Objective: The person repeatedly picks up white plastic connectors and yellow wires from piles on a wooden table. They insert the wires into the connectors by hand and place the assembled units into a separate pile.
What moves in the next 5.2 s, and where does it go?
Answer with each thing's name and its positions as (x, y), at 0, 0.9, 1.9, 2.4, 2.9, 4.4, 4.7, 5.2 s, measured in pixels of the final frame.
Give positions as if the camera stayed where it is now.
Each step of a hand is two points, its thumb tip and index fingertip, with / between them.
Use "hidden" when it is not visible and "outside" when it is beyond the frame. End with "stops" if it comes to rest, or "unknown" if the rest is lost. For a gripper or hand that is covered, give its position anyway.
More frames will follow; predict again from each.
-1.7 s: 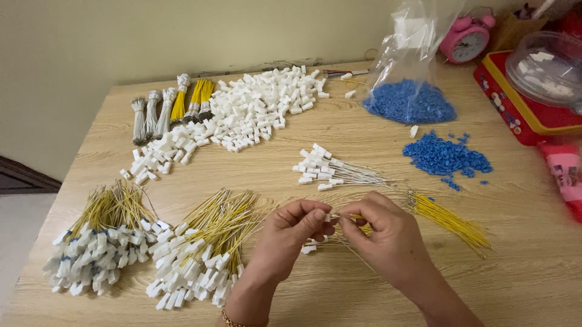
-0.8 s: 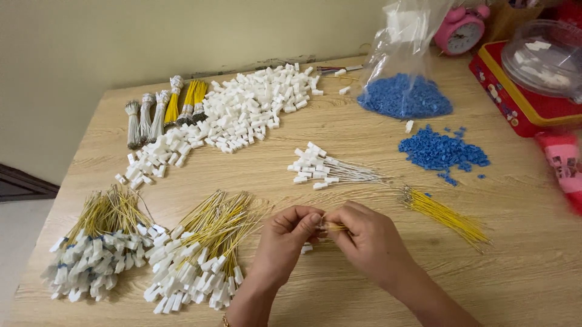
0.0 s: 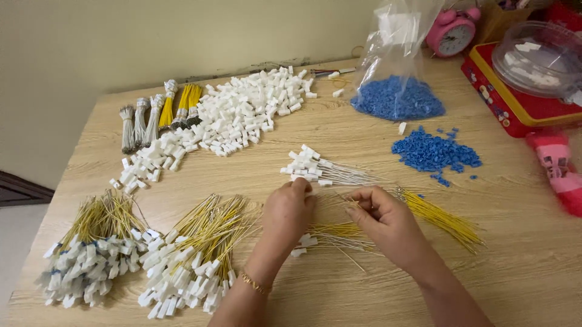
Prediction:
white connector with wire: (309, 192) (310, 213) (319, 220) (288, 225) hidden hidden hidden hidden
white connector with wire: hidden (316, 191) (316, 191) (316, 191) (318, 190) (310, 226) (309, 227) hidden
few yellow wires: (356, 203) (345, 213) (340, 218) (356, 196) (358, 205) (329, 224) (325, 223) (345, 199)
left hand: (312, 196)/(305, 191) (307, 216)/(310, 206) (312, 220)/(317, 213) (307, 223)/(311, 216) (320, 193)/(320, 186) (305, 221)/(314, 217) (306, 223)/(313, 220) (308, 214)/(309, 212)
right hand: (351, 211)/(349, 201) (334, 220)/(332, 213) (331, 223)/(335, 219) (356, 199)/(348, 200) (352, 211)/(349, 203) (325, 228)/(328, 223) (320, 228)/(323, 228) (345, 205)/(342, 197)

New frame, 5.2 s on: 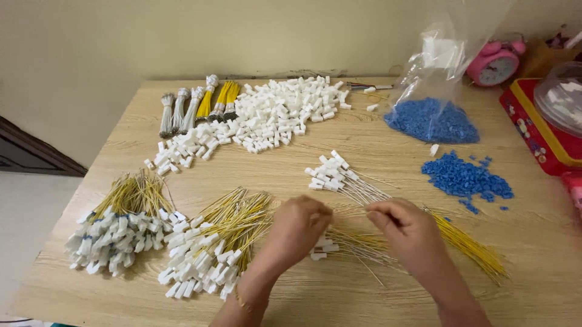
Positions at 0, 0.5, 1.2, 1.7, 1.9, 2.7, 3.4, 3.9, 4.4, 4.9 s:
few yellow wires: (371, 211) (382, 215) (353, 229) (362, 237) (367, 237) (361, 239) hidden hidden hidden hidden
few yellow wires: hidden hidden hidden hidden hidden hidden hidden (472, 208) (456, 193) (551, 178)
left hand: (332, 220)/(333, 219) (329, 188)/(332, 183) (324, 229)/(327, 224) (322, 230)/(328, 223) (318, 226)/(325, 221) (326, 229)/(333, 224) (339, 221)/(334, 199) (325, 217)/(320, 209) (306, 178)/(312, 166) (306, 171)/(298, 173)
right hand: (371, 216)/(369, 208) (376, 220)/(374, 212) (346, 232)/(346, 224) (344, 239)/(344, 230) (351, 236)/(353, 228) (349, 235)/(354, 232) (436, 236)/(453, 223) (467, 212)/(471, 212) (459, 203)/(462, 197) (553, 180)/(545, 180)

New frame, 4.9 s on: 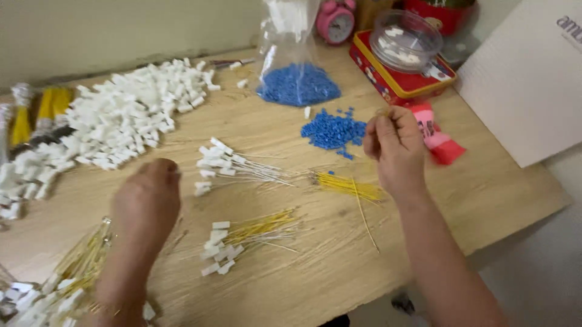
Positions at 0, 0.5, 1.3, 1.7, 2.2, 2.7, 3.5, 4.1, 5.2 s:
white connector with wire: (176, 172) (190, 230) (199, 224) (202, 226) (213, 227) (212, 228) (214, 228) (218, 229) hidden
few yellow wires: (382, 116) (374, 229) (233, 198) (242, 206) (234, 216) (236, 217) (233, 220) (235, 221) (260, 196)
left hand: (175, 172)/(169, 176) (189, 235)/(185, 231) (193, 230)/(198, 217) (188, 228)/(203, 217) (198, 227)/(214, 218) (198, 230)/(211, 221) (202, 226)/(213, 220) (207, 231)/(216, 223) (199, 204)/(202, 197)
right hand: (384, 118)/(379, 120) (376, 238)/(368, 227) (229, 210)/(224, 206) (228, 219)/(229, 215) (224, 227)/(225, 218) (225, 231)/(229, 220) (228, 231)/(234, 223) (225, 230)/(235, 226) (246, 204)/(245, 202)

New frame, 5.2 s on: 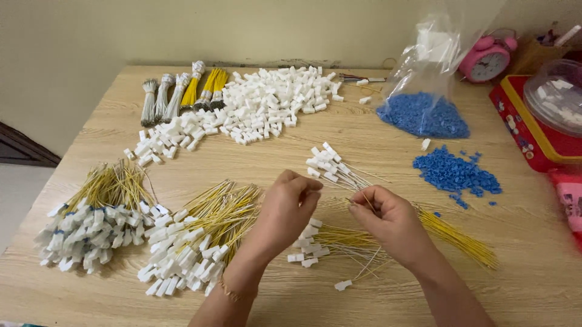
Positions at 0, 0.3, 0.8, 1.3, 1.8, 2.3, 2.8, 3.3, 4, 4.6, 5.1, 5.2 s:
white connector with wire: hidden (324, 209) (325, 213) (326, 216) (326, 212) (329, 219) (328, 219) (328, 222) (315, 216) hidden hidden hidden
few yellow wires: (368, 204) (366, 212) (363, 215) (364, 216) (361, 214) (356, 218) (354, 218) (351, 220) (359, 200) (355, 209) (361, 207) (361, 208)
left hand: (316, 192)/(318, 188) (324, 210)/(325, 206) (318, 210)/(325, 208) (315, 209)/(325, 209) (318, 213)/(318, 199) (322, 219)/(323, 205) (320, 217)/(320, 207) (323, 221)/(323, 211) (312, 185)/(310, 180) (332, 210)/(333, 205) (323, 203)/(328, 198) (322, 203)/(329, 199)
right hand: (353, 207)/(352, 205) (350, 216)/(351, 212) (347, 221)/(346, 218) (349, 220)/(350, 218) (350, 220)/(351, 215) (343, 226)/(346, 220) (342, 223)/(347, 221) (338, 225)/(342, 225) (354, 208)/(357, 208) (345, 214)/(345, 210) (351, 211)/(348, 206) (351, 212)/(347, 208)

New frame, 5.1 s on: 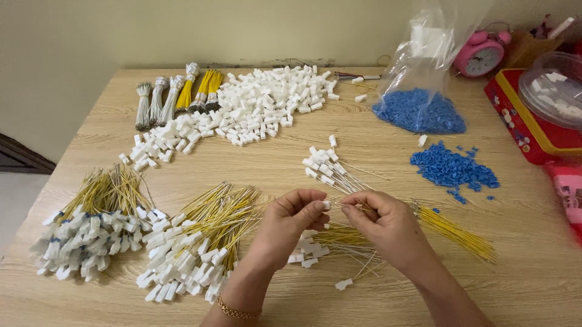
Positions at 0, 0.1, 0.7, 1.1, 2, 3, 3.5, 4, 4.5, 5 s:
white connector with wire: (326, 205) (327, 206) (331, 210) (329, 211) (313, 216) hidden hidden hidden hidden hidden
white connector with wire: hidden hidden hidden hidden (313, 179) (322, 218) (325, 216) (326, 210) (315, 222) (308, 218)
few yellow wires: (358, 207) (358, 208) (355, 211) (349, 212) (366, 204) (351, 221) (346, 217) (342, 213) hidden hidden
white connector with wire: (343, 284) (343, 284) (343, 284) (343, 284) (343, 284) (343, 284) (343, 284) (343, 284) (331, 282) (316, 277)
left hand: (320, 204)/(325, 199) (319, 204)/(326, 199) (322, 207)/(329, 204) (323, 207)/(330, 204) (310, 181)/(312, 176) (314, 211)/(326, 210) (317, 209)/(327, 207) (326, 208)/(332, 204) (312, 218)/(317, 214) (280, 240)/(281, 218)
right hand: (348, 211)/(345, 206) (348, 212)/(344, 208) (342, 214)/(345, 213) (339, 213)/(340, 212) (359, 209)/(357, 205) (337, 225)/(336, 217) (340, 221)/(343, 216) (337, 225)/(341, 212) (331, 288)/(344, 277) (332, 277)/(334, 218)

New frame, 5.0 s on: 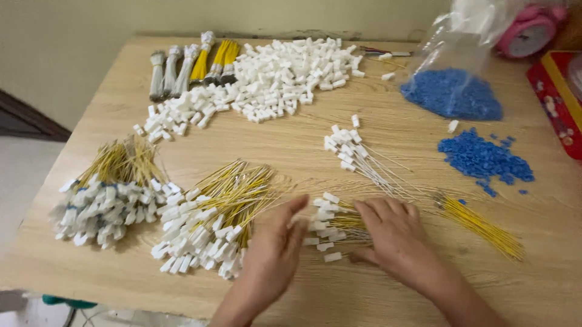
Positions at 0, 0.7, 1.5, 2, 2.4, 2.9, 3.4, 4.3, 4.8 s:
white connector with wire: (356, 121) (356, 121) (356, 121) (356, 121) (356, 121) (356, 121) (361, 139) (366, 171) (370, 198)
bundle of yellow wires: (479, 225) (479, 225) (479, 225) (460, 209) (458, 215) (483, 190) (462, 185) (397, 186) (397, 200)
bunch of connectors with yellow and white wires: (344, 225) (321, 200) hidden hidden hidden hidden hidden hidden hidden
bunch of connectors with white wires: (355, 153) (355, 153) (355, 153) (366, 160) (372, 166) (368, 184) stops
left hand: (302, 218)/(302, 195) (300, 304)/(298, 300) (304, 229)/(312, 217) (357, 176)/(373, 146) (349, 180)/(363, 160) (325, 165)/(339, 150) (353, 141)/(358, 138) (372, 145)/(378, 140) (361, 203)/(363, 199)
right hand: (350, 258)/(354, 200) (342, 208)/(351, 195) (385, 199)/(388, 174) (463, 225)/(471, 202) (466, 229)/(477, 226) (486, 206)/(494, 205) (464, 199)/(456, 204) (391, 197)/(383, 202) (378, 208)/(375, 204)

